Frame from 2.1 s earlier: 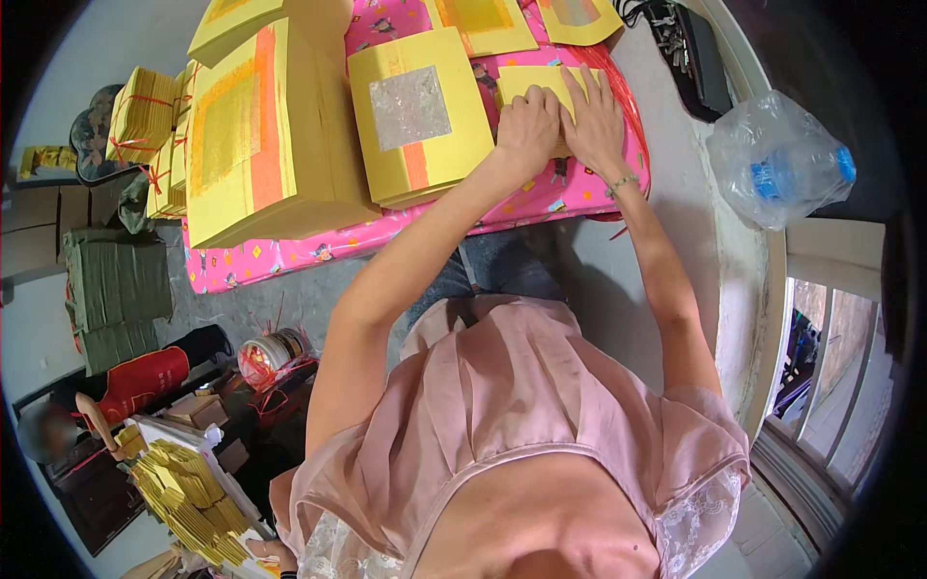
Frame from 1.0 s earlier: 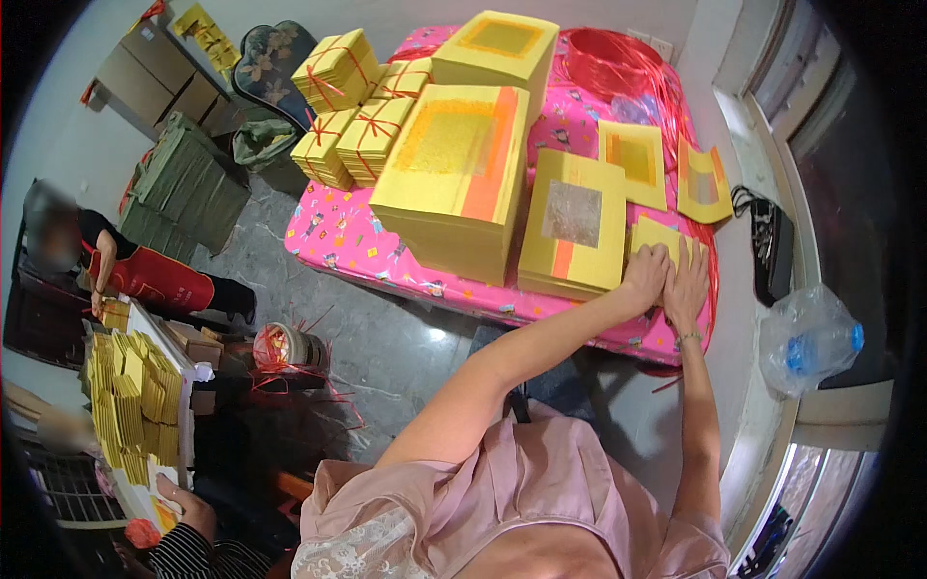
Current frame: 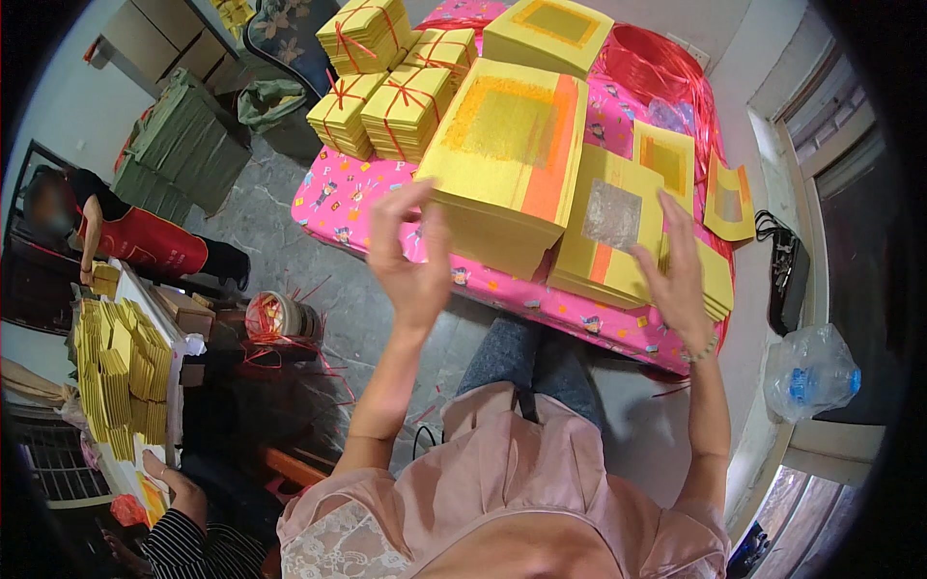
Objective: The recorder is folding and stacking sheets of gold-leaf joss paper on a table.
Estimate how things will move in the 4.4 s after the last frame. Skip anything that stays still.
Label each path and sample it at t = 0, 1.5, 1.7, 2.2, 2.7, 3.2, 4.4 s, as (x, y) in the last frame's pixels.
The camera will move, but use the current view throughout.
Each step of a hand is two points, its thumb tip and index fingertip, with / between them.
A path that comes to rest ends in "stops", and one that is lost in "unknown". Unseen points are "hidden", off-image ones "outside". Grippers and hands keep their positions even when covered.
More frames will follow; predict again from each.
left hand: (436, 209)/(431, 181) (470, 208)/(469, 181) (470, 203)/(472, 179) (470, 194)/(469, 177) (474, 205)/(470, 176) (471, 182)/(462, 173) (491, 206)/(485, 173)
right hand: (635, 247)/(661, 195) (558, 208)/(568, 204) (560, 203)/(570, 202) (554, 230)/(569, 199) (561, 212)/(570, 201) (546, 221)/(560, 185) (557, 197)/(562, 198)

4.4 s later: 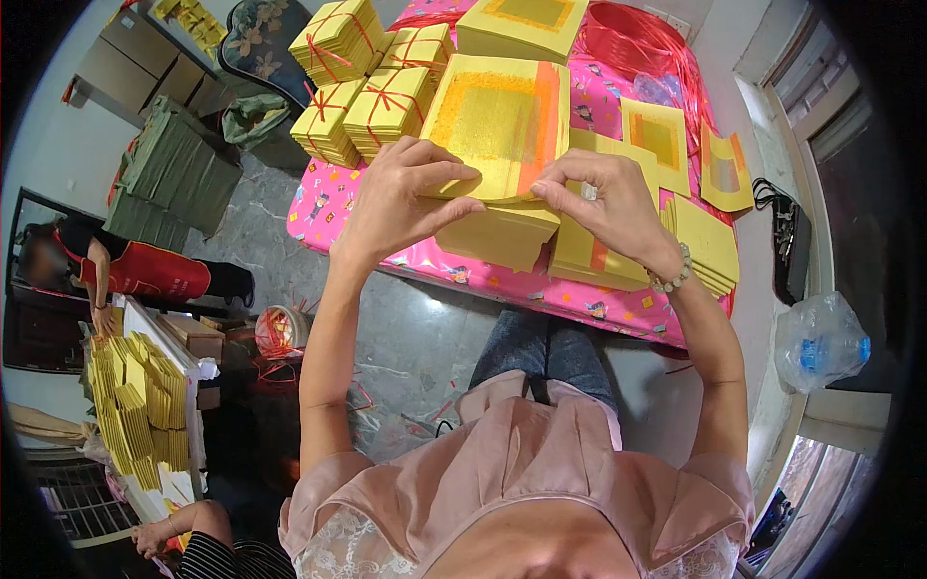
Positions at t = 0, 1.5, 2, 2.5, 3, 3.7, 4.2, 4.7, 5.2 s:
yellow gold-leaf joss paper sheets: (495, 127) (496, 75) (503, 75) (503, 79) (505, 82) (500, 80) (504, 80) (505, 81) (505, 108)
left hand: (478, 208)/(468, 176) (488, 119)/(496, 70) (523, 147)/(516, 87) (529, 147)/(517, 91) (528, 145)/(518, 96) (523, 147)/(514, 106) (511, 151)/(511, 106) (488, 148)/(487, 101) (472, 140)/(495, 107)
right hand: (543, 192)/(549, 191) (547, 91)/(560, 89) (545, 61)/(558, 56) (503, 62)/(508, 65) (502, 64)/(505, 68) (508, 73)/(507, 58) (535, 164)/(523, 109) (537, 143)/(522, 110) (539, 159)/(537, 133)

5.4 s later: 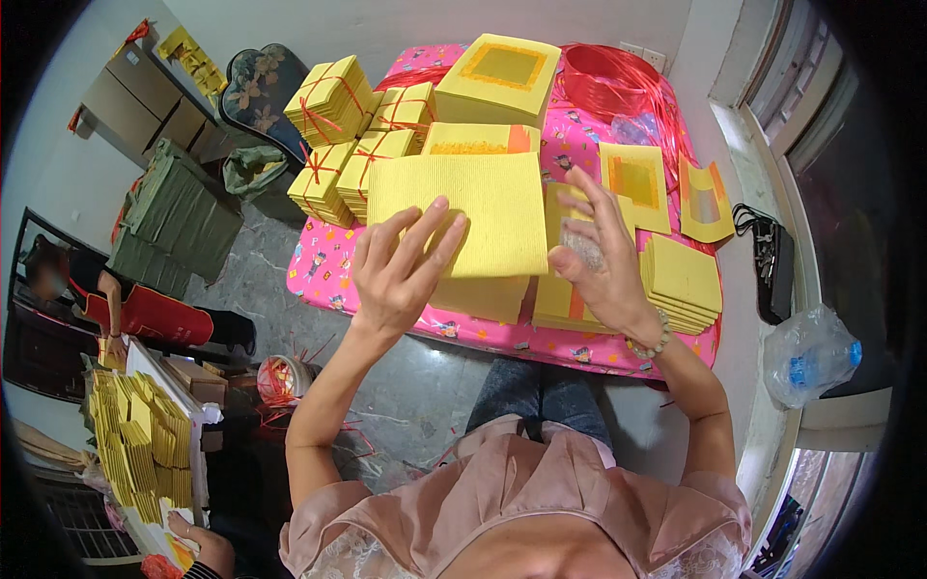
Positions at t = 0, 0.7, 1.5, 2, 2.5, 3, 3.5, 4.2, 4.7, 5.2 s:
yellow gold-leaf joss paper sheets: (461, 214) (424, 271) (371, 276) (376, 272) (361, 263) stops
yellow gold-leaf joss paper sheets: (482, 142) (482, 142) (482, 142) (460, 202) (462, 200) (471, 187) (474, 162) (480, 153) stops
left hand: (438, 245)/(458, 218) (413, 305)/(313, 240) (342, 277)/(335, 266) (354, 270)/(340, 261) (424, 256)/(418, 221) (449, 252)/(447, 230) (452, 198)/(459, 156) (499, 208)/(490, 148) (498, 200)/(490, 148) (493, 199)/(491, 163)
right hand: (541, 252)/(574, 170) (514, 281)/(524, 234) (518, 282)/(525, 256) (517, 269)/(523, 265) (517, 263)/(518, 263) (517, 244)/(526, 246) (515, 163)/(517, 161) (490, 115)/(494, 116) (482, 119)/(485, 126) (481, 125)/(480, 127)

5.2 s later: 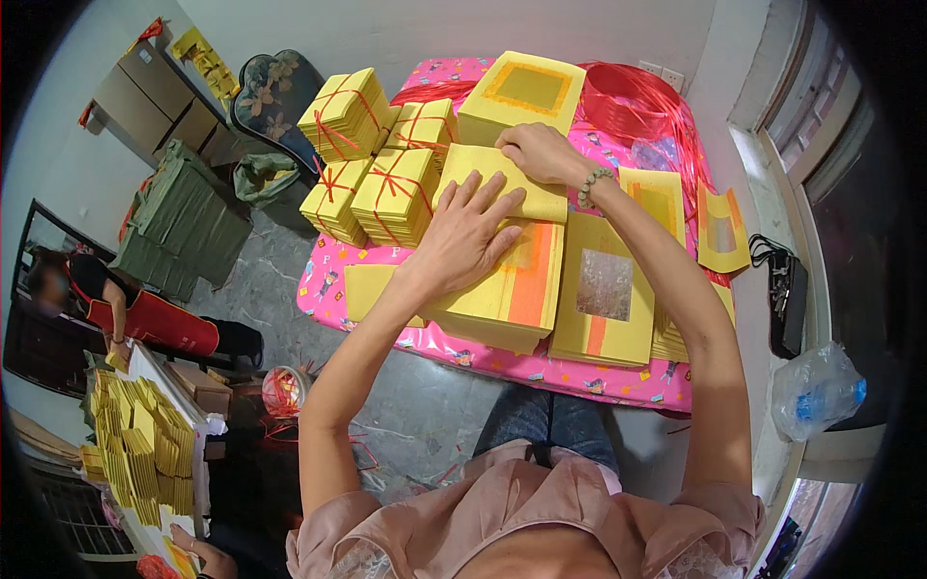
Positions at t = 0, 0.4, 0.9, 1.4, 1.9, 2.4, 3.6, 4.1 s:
yellow gold-leaf joss paper sheets: (505, 182) (501, 183) (506, 180) (508, 184) (507, 180) (480, 239) (370, 291) (397, 286)
left hand: (518, 231)/(517, 191) (513, 233)/(512, 195) (513, 238)/(513, 200) (498, 246)/(499, 196) (469, 209)/(471, 173) (417, 217)/(393, 204) (336, 300)/(336, 289) (366, 289)/(362, 285)
right hand: (506, 149)/(504, 150) (507, 161)/(506, 149) (531, 254)/(523, 201) (537, 263)/(523, 217) (540, 224)/(533, 198) (517, 292)/(507, 272) (541, 309)/(536, 284) unknown

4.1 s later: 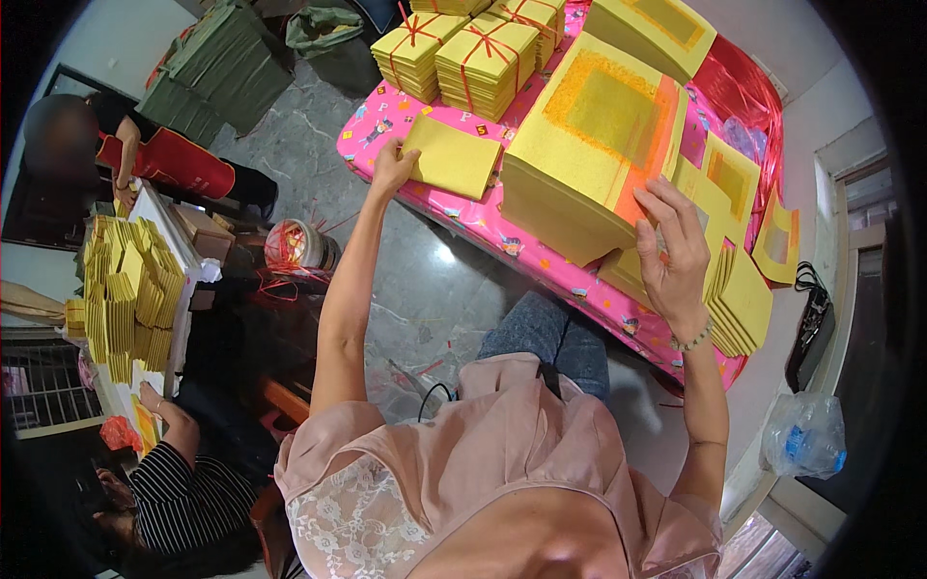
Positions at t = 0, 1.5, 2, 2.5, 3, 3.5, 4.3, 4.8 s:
yellow gold-leaf joss paper sheets: (600, 123) (606, 120) (608, 119) (607, 116) (613, 107) (616, 76) (614, 93) (614, 92)
left hand: (418, 151)/(413, 145) (569, 195)/(577, 173) (575, 177)/(573, 166) (576, 172)/(574, 162) (574, 151)/(582, 135) (626, 141)/(645, 86) (627, 144)/(637, 92) (627, 145)/(640, 97)

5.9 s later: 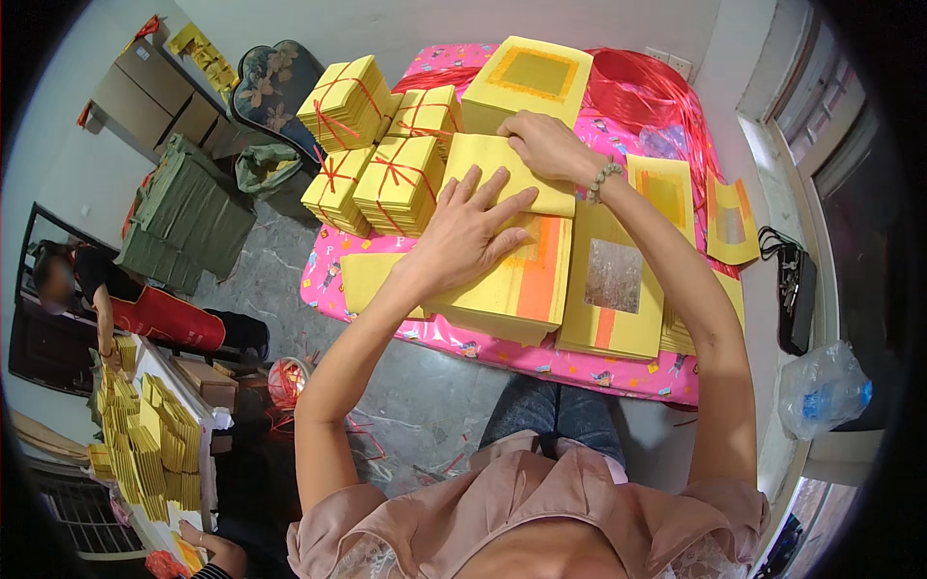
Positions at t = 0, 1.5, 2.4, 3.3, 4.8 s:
yellow gold-leaf joss paper sheets: (510, 174) (506, 165) (426, 278) (377, 319) (405, 270)
left hand: (527, 237)/(532, 192) (450, 201)/(452, 168) (387, 310)/(383, 281) (346, 329)/(347, 311) (377, 281)/(361, 273)
right hand: (512, 141)/(506, 135) (537, 209)/(537, 190) (496, 389)/(496, 373) (494, 382)/(487, 371) (565, 362)/(557, 355)

